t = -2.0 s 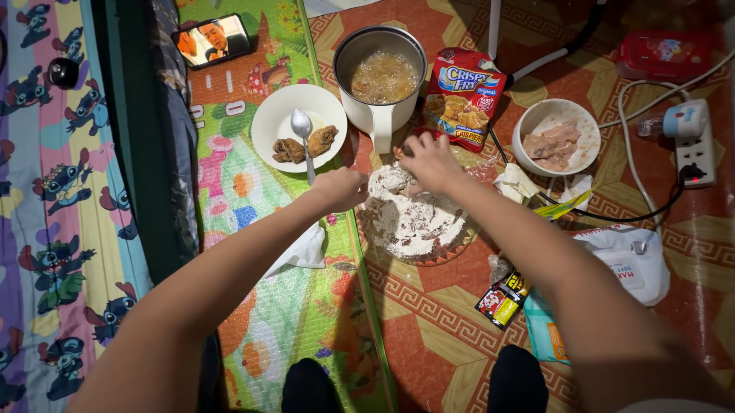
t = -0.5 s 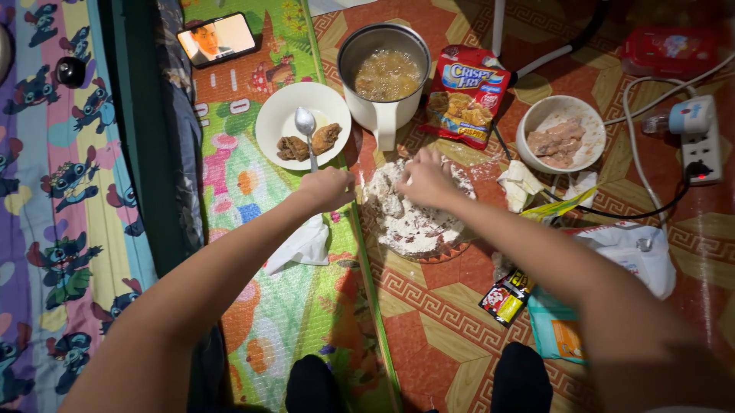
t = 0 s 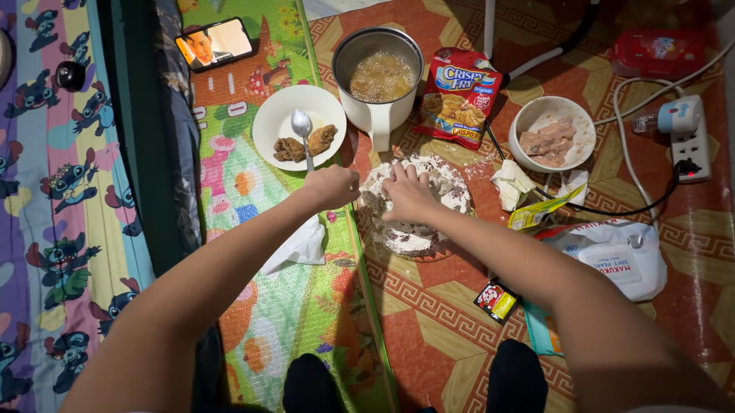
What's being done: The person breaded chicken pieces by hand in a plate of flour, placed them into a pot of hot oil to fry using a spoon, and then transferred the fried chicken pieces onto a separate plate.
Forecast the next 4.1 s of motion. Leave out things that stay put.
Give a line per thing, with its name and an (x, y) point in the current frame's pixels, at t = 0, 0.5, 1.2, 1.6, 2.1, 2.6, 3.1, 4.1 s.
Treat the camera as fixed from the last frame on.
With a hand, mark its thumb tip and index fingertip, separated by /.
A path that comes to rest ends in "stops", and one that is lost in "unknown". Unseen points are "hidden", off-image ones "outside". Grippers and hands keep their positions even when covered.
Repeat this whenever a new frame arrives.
right hand: (387, 222)/(392, 199) (442, 194)/(439, 178) (407, 179)/(396, 175) (394, 174)/(378, 179) (428, 187)/(421, 186) (448, 197)/(400, 172) (447, 187)/(420, 185) (455, 195)/(419, 180)

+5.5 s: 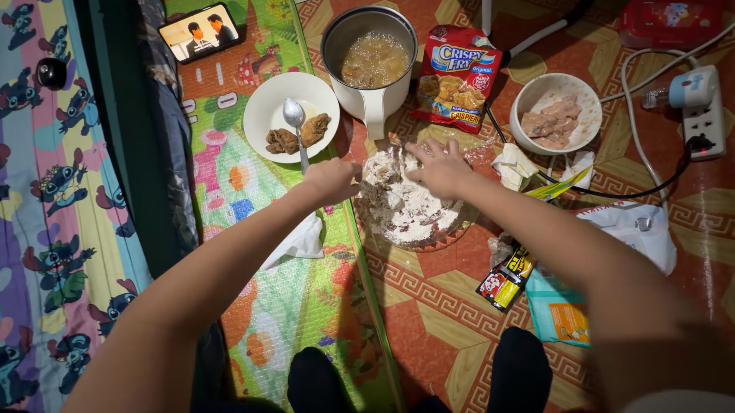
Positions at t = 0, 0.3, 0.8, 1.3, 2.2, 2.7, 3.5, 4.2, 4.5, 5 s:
left hand: (357, 190)/(355, 182) (356, 192)/(353, 183) (361, 191)/(360, 181) (360, 192)/(358, 182) (361, 198)/(358, 201) (364, 214)/(365, 211) (359, 191)/(363, 181) (359, 190)/(363, 182) stops
right hand: (438, 181)/(408, 180) (459, 171)/(411, 163) (430, 191)/(421, 193) (444, 186)/(436, 156) (450, 193)/(448, 165) (442, 195)/(445, 198) (441, 198)/(445, 189) (439, 194)/(435, 166) (436, 188)/(431, 167) (432, 191)/(429, 169)

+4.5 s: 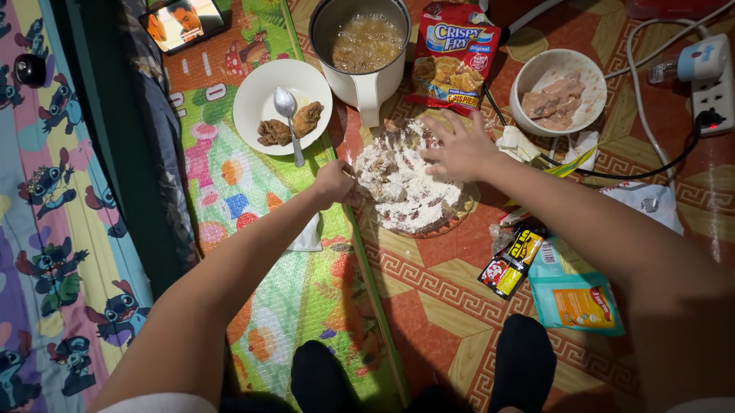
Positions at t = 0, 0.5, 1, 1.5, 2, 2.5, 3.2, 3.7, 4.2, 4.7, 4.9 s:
right hand: (428, 175)/(423, 154) (425, 179)/(421, 156) (440, 175)/(435, 151) (444, 177)/(442, 149) (440, 177)/(439, 175) (443, 167)/(441, 167) (451, 121)/(417, 123) (435, 137)/(413, 125) (452, 139)/(426, 139) (453, 161)/(439, 157) (454, 170)/(440, 173)

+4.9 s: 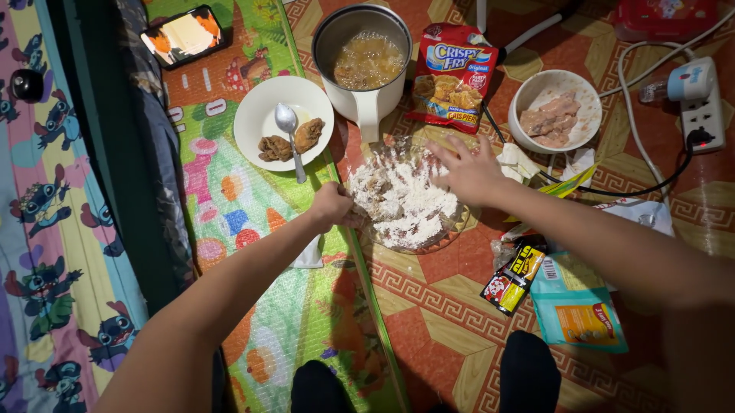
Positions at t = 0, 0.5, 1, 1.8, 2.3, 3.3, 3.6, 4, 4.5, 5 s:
right hand: (453, 184)/(439, 187) (462, 178)/(441, 164) (466, 178)/(443, 160) (436, 186)/(443, 180) (434, 188)/(436, 172) (474, 209)/(437, 181) (478, 226)/(451, 190) (452, 200)/(454, 197) (414, 243)/(403, 226) (436, 217)/(439, 206)

